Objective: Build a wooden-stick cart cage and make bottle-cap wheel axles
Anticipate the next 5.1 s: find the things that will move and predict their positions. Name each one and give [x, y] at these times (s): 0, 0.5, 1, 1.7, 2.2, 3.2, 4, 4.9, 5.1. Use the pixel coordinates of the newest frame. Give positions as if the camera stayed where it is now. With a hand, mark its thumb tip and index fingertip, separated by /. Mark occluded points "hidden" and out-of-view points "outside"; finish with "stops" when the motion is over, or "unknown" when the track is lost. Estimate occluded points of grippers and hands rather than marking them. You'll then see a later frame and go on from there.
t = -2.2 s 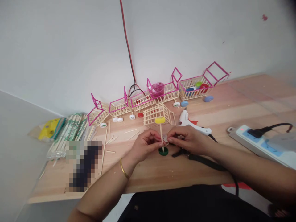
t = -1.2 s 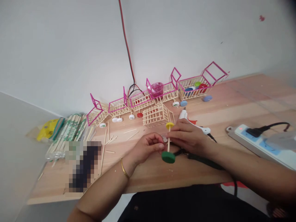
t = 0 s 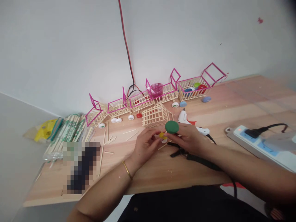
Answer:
stick axle with green and yellow cap wheels: [167, 131] [157, 131] [153, 131] [152, 131] [151, 131] [152, 130] [151, 132] [154, 130] [155, 132]
left hand: [162, 138]/[162, 133] [157, 135]/[160, 136] [153, 134]/[153, 136] [153, 134]/[154, 135] [153, 133]/[154, 134] [154, 134]/[154, 135] [154, 134]/[155, 134] [153, 133]/[154, 135] [155, 134]/[156, 135]
right hand: [167, 134]/[167, 136] [164, 137]/[160, 135] [168, 136]/[164, 136] [167, 139]/[164, 139] stops

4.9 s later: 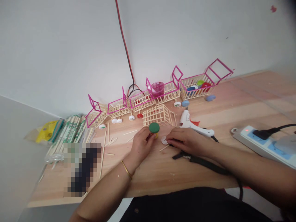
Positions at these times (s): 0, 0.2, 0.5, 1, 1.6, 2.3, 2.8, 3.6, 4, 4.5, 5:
stick axle with green and yellow cap wheels: [155, 131] [156, 133] [164, 140] [169, 134] [167, 133] [161, 132] [159, 132] [160, 132] [160, 132] [161, 135] [169, 136]
left hand: [155, 134]/[155, 136] [156, 136]/[158, 137] [161, 141]/[163, 140] [164, 142]/[163, 131] [162, 138]/[164, 133] [162, 136]/[164, 135] [161, 135]/[164, 134] [161, 135]/[163, 134] [161, 135]/[163, 134] [164, 142]/[168, 144] [165, 144]/[166, 150]
right hand: [169, 141]/[165, 143] [170, 141]/[165, 142] [169, 141]/[166, 141] [170, 137]/[169, 138] [168, 136]/[166, 137] [168, 133]/[164, 122] [169, 134]/[159, 126] [169, 134]/[159, 127] [171, 134]/[162, 124] [168, 140]/[161, 131] [167, 137]/[170, 141]

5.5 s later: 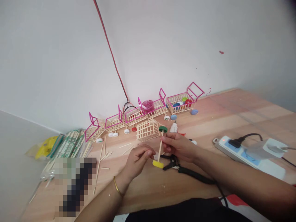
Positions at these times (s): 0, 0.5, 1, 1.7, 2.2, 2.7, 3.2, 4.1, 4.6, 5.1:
stick axle with green and yellow cap wheels: [160, 147] [167, 135] [166, 130] [164, 131] [170, 133] [166, 133] [160, 138] [122, 138] stops
left hand: [152, 151]/[155, 157] [162, 150]/[154, 136] [157, 143]/[154, 136] [152, 140]/[151, 133] [160, 144]/[159, 136] [163, 148]/[165, 142] [162, 147]/[163, 148] [116, 142]/[117, 142] [122, 141]/[120, 145] [158, 159]/[159, 153]
right hand: [161, 138]/[164, 144] [169, 127]/[172, 133] [172, 124]/[171, 124] [179, 121]/[173, 116] [168, 136]/[164, 136] [165, 139]/[168, 145] [164, 145]/[163, 147] [165, 144]/[163, 147] [165, 141]/[164, 142] [169, 134]/[167, 136]

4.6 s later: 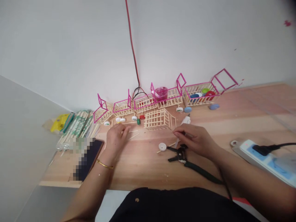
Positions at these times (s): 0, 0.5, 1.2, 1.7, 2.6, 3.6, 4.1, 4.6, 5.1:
white bottle cap: [162, 147] [163, 145] [158, 140] [154, 136] [155, 136] stops
short wooden stick: [166, 149] [165, 145] [165, 140] [162, 144] [166, 143] [141, 125] stops
white hot glue gun: [187, 124] [187, 124] [187, 124] [187, 124] [187, 124] [195, 129] [171, 141] [168, 140] [168, 141]
left hand: [129, 128]/[127, 131] [165, 150]/[166, 144] [160, 142]/[161, 135] [156, 139]/[158, 133] [161, 144]/[163, 144] [147, 130]/[148, 131] stops
right hand: [177, 134]/[174, 135] [182, 127]/[179, 129] [171, 139]/[172, 140] [169, 141]/[171, 143] [173, 142]/[171, 139] [188, 139]/[183, 140] [169, 148]/[177, 147] [167, 146]/[177, 147] [166, 147]/[177, 148]

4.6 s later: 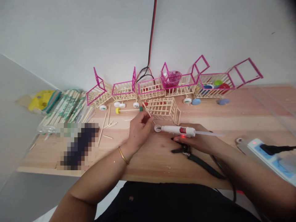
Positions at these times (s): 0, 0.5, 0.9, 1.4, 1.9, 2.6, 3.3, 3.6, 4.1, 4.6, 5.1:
short wooden stick: [148, 113] [148, 113] [151, 115] [152, 116] [155, 118] [158, 120] [159, 121] stops
white hot glue gun: [179, 131] [179, 132] [178, 131] [182, 131] [196, 127] [209, 121] [211, 119] [213, 114] [199, 116] [196, 125] [196, 125]
left hand: [153, 118]/[152, 119] [153, 118]/[152, 119] [155, 120]/[154, 120] [155, 120]/[154, 122] [157, 122]/[158, 124] [158, 124]/[160, 125] stops
right hand: [174, 137]/[184, 139] [173, 138]/[183, 140] [173, 137]/[183, 138] [175, 138]/[185, 138] [181, 135]/[188, 134] [192, 128]/[196, 128] [193, 125]/[196, 126] [195, 119]/[200, 120] [193, 124]/[198, 118] [195, 131]/[194, 123] [198, 131]/[193, 120]

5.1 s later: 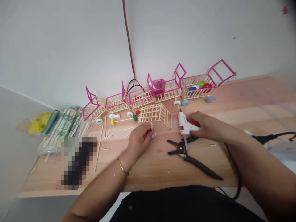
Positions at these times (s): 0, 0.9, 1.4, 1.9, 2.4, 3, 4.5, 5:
right hand: [190, 131]/[185, 121] [188, 130]/[190, 119] [194, 110]/[202, 119] [193, 111]/[195, 114] [195, 111]/[197, 113] [192, 113]/[193, 115] [189, 115]/[192, 118] [189, 116]/[192, 118]

